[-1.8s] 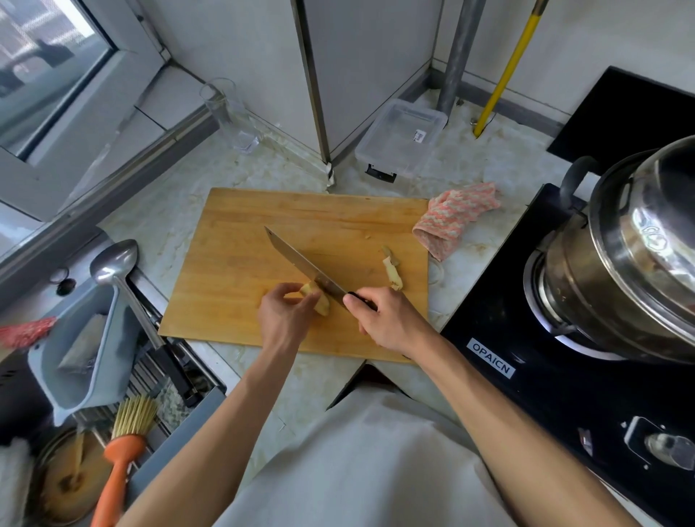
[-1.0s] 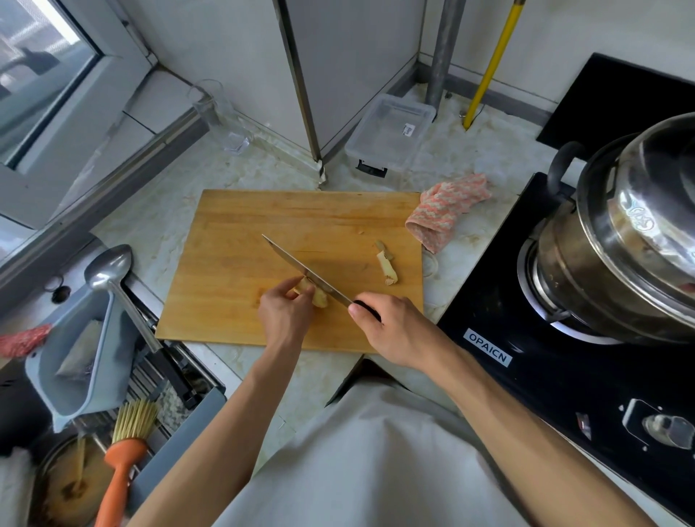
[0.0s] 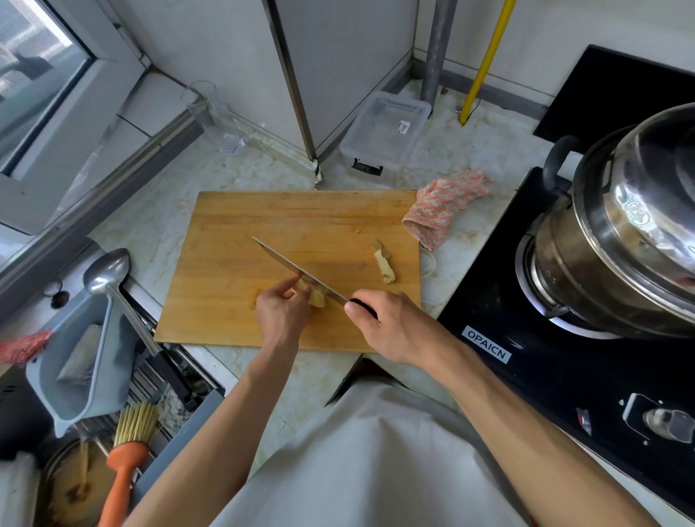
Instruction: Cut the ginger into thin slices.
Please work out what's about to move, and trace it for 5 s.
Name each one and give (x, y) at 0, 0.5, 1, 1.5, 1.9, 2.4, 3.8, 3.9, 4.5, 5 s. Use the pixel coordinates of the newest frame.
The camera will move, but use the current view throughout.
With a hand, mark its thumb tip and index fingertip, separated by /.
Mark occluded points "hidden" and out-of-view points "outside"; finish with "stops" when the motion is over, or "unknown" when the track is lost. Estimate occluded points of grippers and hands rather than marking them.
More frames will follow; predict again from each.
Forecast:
kitchen knife with black handle: (308, 278) (302, 275) (305, 272) (306, 275) (300, 275) (335, 260) (363, 267) (378, 256) (315, 282) (299, 289)
chunk of ginger: (312, 293) (312, 293) (312, 293) (312, 293) (311, 291) (310, 295) (311, 302) (310, 301) (284, 304) (277, 296)
left hand: (307, 285)/(298, 278) (306, 286)/(297, 280) (306, 285)/(299, 278) (305, 285)/(298, 277) (305, 289)/(295, 281) (304, 285)/(300, 279) (330, 309)/(310, 274) (324, 308)/(307, 272) (300, 317)/(284, 285) (287, 295)/(278, 284)
right hand: (347, 301)/(362, 322) (338, 296)/(351, 315) (339, 294)/(357, 314) (342, 299)/(360, 316) (333, 301)/(346, 313) (363, 286)/(375, 308) (390, 284)/(396, 309) (401, 278)/(406, 302) (341, 304)/(355, 325) (328, 315)/(346, 338)

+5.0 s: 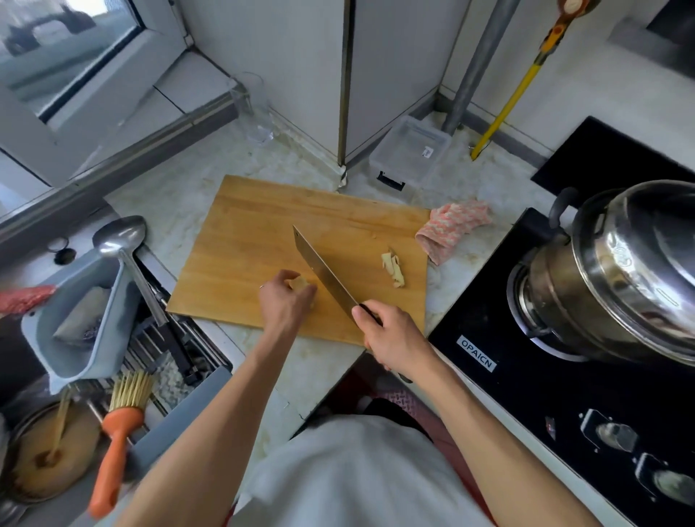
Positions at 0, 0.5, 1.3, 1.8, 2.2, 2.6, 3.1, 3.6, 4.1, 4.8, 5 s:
kitchen knife with black handle: (330, 279) (341, 231) (321, 229) (327, 244) (326, 252) (322, 266) (324, 268) (323, 269) (313, 274) (314, 272) (325, 262)
chunk of ginger: (299, 285) (323, 277) (332, 285) (303, 286) (300, 282) (299, 295) (309, 297) (306, 293) (304, 286) (307, 286) (295, 279)
left hand: (309, 285)/(300, 274) (322, 277)/(317, 261) (337, 289)/(328, 275) (299, 294)/(292, 273) (301, 291)/(293, 276) (305, 308)/(294, 298) (294, 315)/(302, 303) (304, 302)/(295, 289) (312, 280)/(300, 295) (314, 295)/(299, 276) (291, 286)/(291, 272)
right hand: (355, 307)/(366, 330) (352, 280)/(356, 274) (345, 284)/(343, 266) (352, 292)/(351, 288) (348, 295)/(348, 293) (349, 304)/(350, 308) (351, 305)/(354, 308) (355, 302)/(354, 301) (344, 301)/(349, 315) (346, 293)/(349, 309) (351, 285)/(355, 304)

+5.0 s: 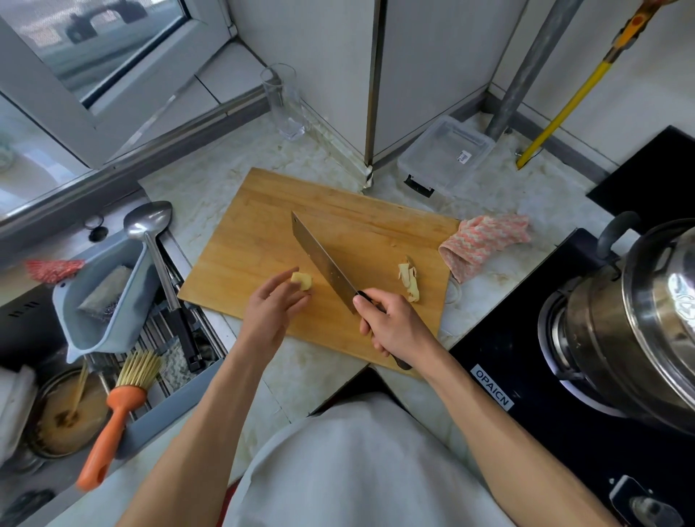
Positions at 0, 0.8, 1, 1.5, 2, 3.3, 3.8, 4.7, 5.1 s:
kitchen knife with black handle: (330, 268) (327, 281) (323, 282) (309, 284) (312, 279) (305, 266) (302, 263) (313, 261) (310, 261)
chunk of ginger: (302, 280) (314, 293) (312, 290) hidden hidden (309, 296) (311, 293) (314, 288) (313, 287)
left hand: (297, 288)/(299, 273) (308, 307)/(309, 284) (320, 298)/(310, 286) (319, 306)/(319, 294) stops
right hand: (355, 295)/(357, 316) (354, 308)/(356, 327) (351, 311)/(352, 328) (343, 316)/(342, 316) (345, 304)/(347, 320) (338, 291)/(356, 319) (333, 287)/(354, 314) (344, 277)/(367, 305) (342, 278)/(366, 305)

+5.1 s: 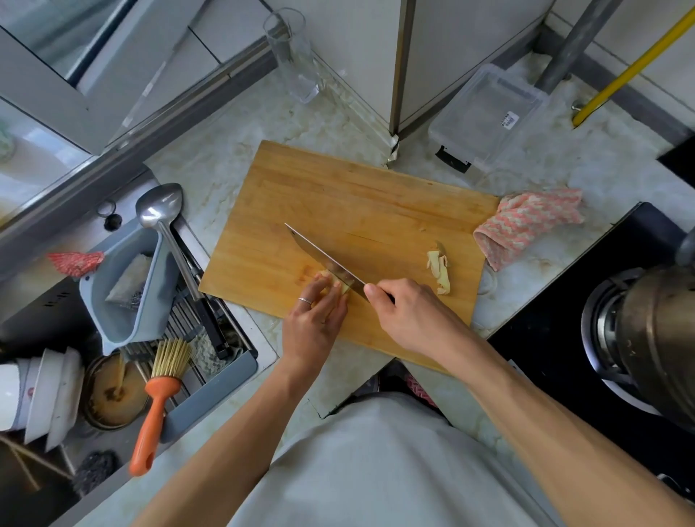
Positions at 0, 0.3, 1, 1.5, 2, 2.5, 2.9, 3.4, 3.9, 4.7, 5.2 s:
right hand: (367, 283)/(394, 315) (362, 280)/(387, 310) (358, 293)/(367, 317) (377, 295)/(402, 327) (369, 300)/(393, 333) (362, 304)/(381, 331) (361, 296)/(382, 326) (366, 288)/(390, 321) (368, 296)/(393, 325) (366, 304)/(388, 333) (363, 299)/(386, 328)

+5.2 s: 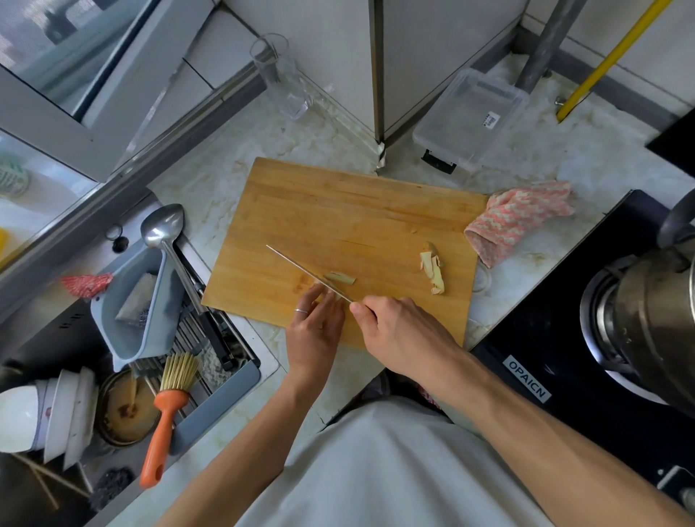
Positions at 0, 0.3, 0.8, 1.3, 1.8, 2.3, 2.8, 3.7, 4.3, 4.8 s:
kitchen knife with black handle: (315, 278) (313, 275) (320, 271) (355, 254) (344, 271) (339, 287) (312, 292) (309, 295) (303, 294) (307, 288)
chunk of ginger: hidden hidden (334, 289) (324, 295) (324, 301) (332, 297) (316, 296) (317, 304) stops
left hand: (341, 307)/(338, 297) (340, 306)/(337, 298) (340, 307)/(335, 293) (335, 307)/(326, 306) (314, 283)/(308, 280) (336, 301)/(321, 285) (325, 309)/(325, 301) (329, 310)/(330, 305) stops
right hand: (353, 301)/(377, 329) (349, 298)/(373, 326) (359, 296)/(384, 325) (386, 278)/(407, 311) (378, 295)/(401, 326) (371, 307)/(393, 338) (354, 314)/(379, 344) (344, 321)/(369, 351) (338, 318)/(360, 345) (344, 312)/(367, 341)

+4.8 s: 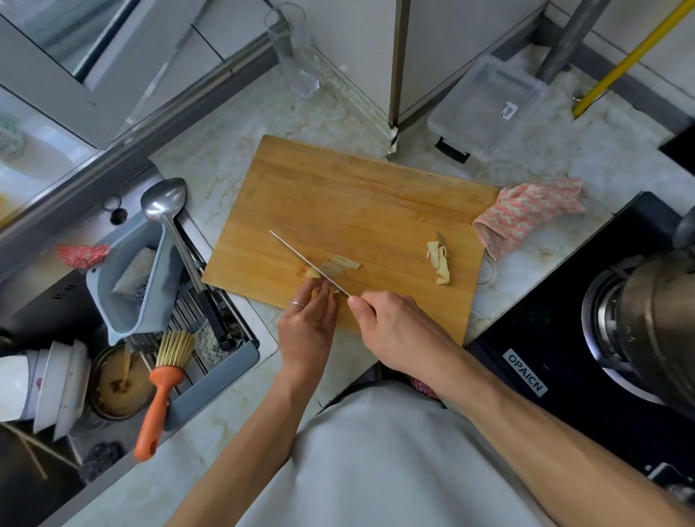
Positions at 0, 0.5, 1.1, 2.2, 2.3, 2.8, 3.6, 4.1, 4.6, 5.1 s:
kitchen knife with black handle: (316, 268) (314, 269) (311, 268) (326, 263) (326, 263) (339, 279) (334, 263) (321, 271) (308, 279) (308, 279)
left hand: (331, 296)/(332, 291) (330, 296)/(330, 289) (329, 296)/(330, 291) (299, 274)/(302, 274) (308, 261)/(311, 270) (318, 267)/(337, 257) (276, 268)/(288, 251) (330, 299)/(325, 291) (331, 300)/(325, 299) (333, 299)/(323, 300)
right hand: (352, 296)/(375, 326) (349, 295)/(371, 323) (347, 293)/(367, 318) (361, 292)/(376, 291) (362, 294)/(378, 291) (356, 302)/(369, 286) (370, 289)/(376, 307) (356, 295)/(371, 319) (351, 303)/(360, 323) (346, 302)/(359, 323)

